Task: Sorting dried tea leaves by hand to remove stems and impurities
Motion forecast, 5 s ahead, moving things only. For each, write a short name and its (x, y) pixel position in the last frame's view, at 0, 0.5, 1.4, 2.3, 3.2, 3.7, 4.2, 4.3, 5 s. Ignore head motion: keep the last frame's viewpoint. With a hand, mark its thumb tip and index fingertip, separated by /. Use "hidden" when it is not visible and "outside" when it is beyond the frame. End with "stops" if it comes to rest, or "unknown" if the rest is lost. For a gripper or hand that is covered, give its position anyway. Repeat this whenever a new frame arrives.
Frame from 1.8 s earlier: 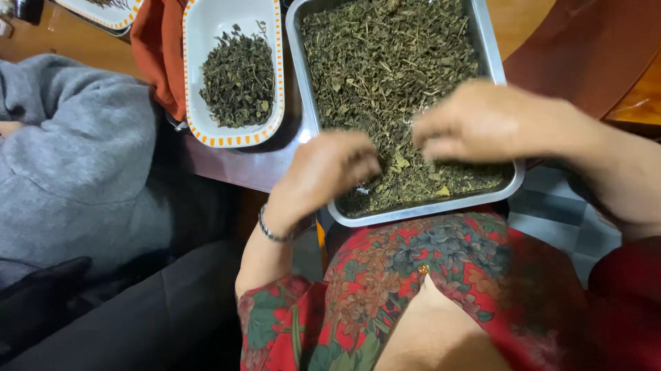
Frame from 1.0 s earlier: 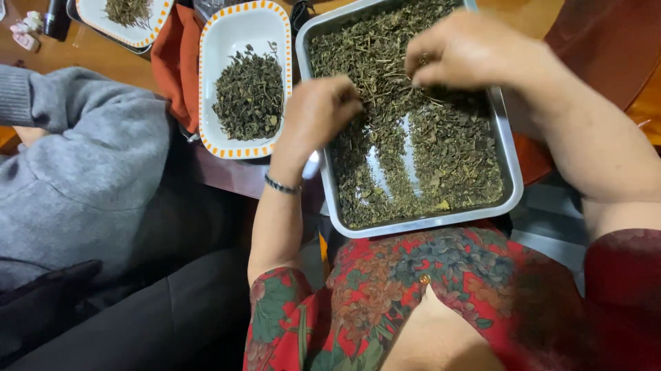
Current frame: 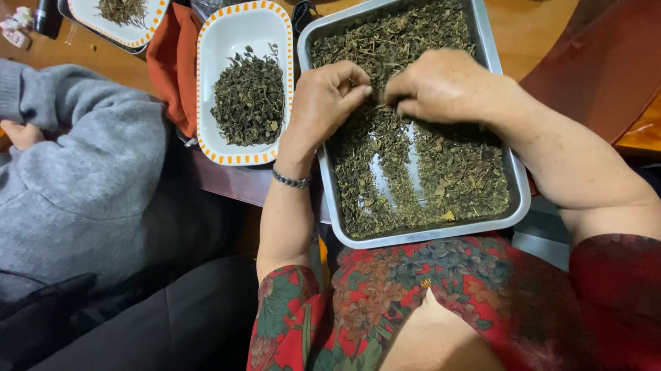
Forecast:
pile of dried tea leaves with stems: (407, 115) (406, 116) (407, 117) (407, 118) (411, 117) (404, 111) (403, 96) (403, 93) (403, 101)
left hand: (370, 90)/(368, 86) (379, 123)/(384, 108) (380, 114)/(380, 106) (363, 67)/(358, 86) (401, 116)/(403, 113) (473, 190)/(494, 166) (410, 125)/(422, 108) (403, 131)/(411, 106) (364, 143)/(359, 117)
right hand: (400, 109)/(394, 109) (414, 99)/(412, 99) (392, 97)/(394, 97) (394, 109)/(393, 109) (404, 69)/(411, 75) (407, 52)/(400, 55) (427, 46)/(411, 41) (431, 47)/(413, 43) (400, 50)/(399, 49)

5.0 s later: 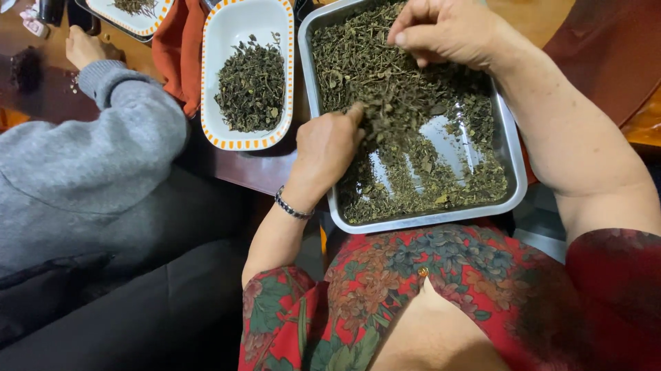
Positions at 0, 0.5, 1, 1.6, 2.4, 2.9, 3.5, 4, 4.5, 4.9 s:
left hand: (361, 134)/(357, 109) (349, 94)/(337, 93) (372, 70)/(367, 75) (343, 54)/(344, 53) (346, 53)/(346, 51) (362, 71)/(360, 72) (359, 65)/(357, 64) (359, 65)/(359, 64) (361, 65)/(361, 69) (365, 65)/(364, 67)
right hand: (396, 41)/(395, 40) (391, 47)/(391, 48) (393, 51)/(389, 51) (401, 46)/(401, 47) (404, 80)/(406, 77) (380, 124)/(378, 123) (366, 121)/(371, 124) (375, 116)/(366, 115) (374, 141)/(370, 132) (374, 125)/(377, 125)

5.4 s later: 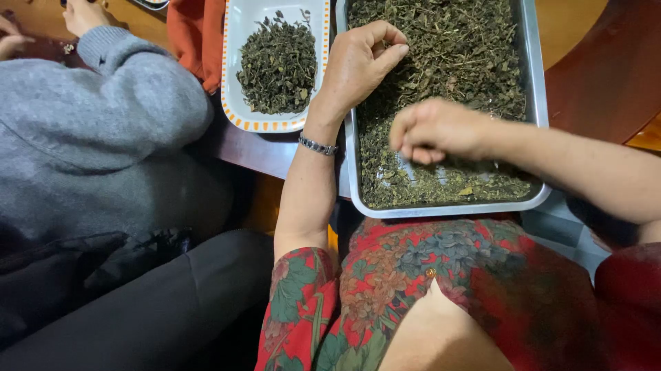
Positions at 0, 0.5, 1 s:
right hand: (404, 145)/(396, 155) (382, 184)/(365, 190) (408, 122)/(393, 128)

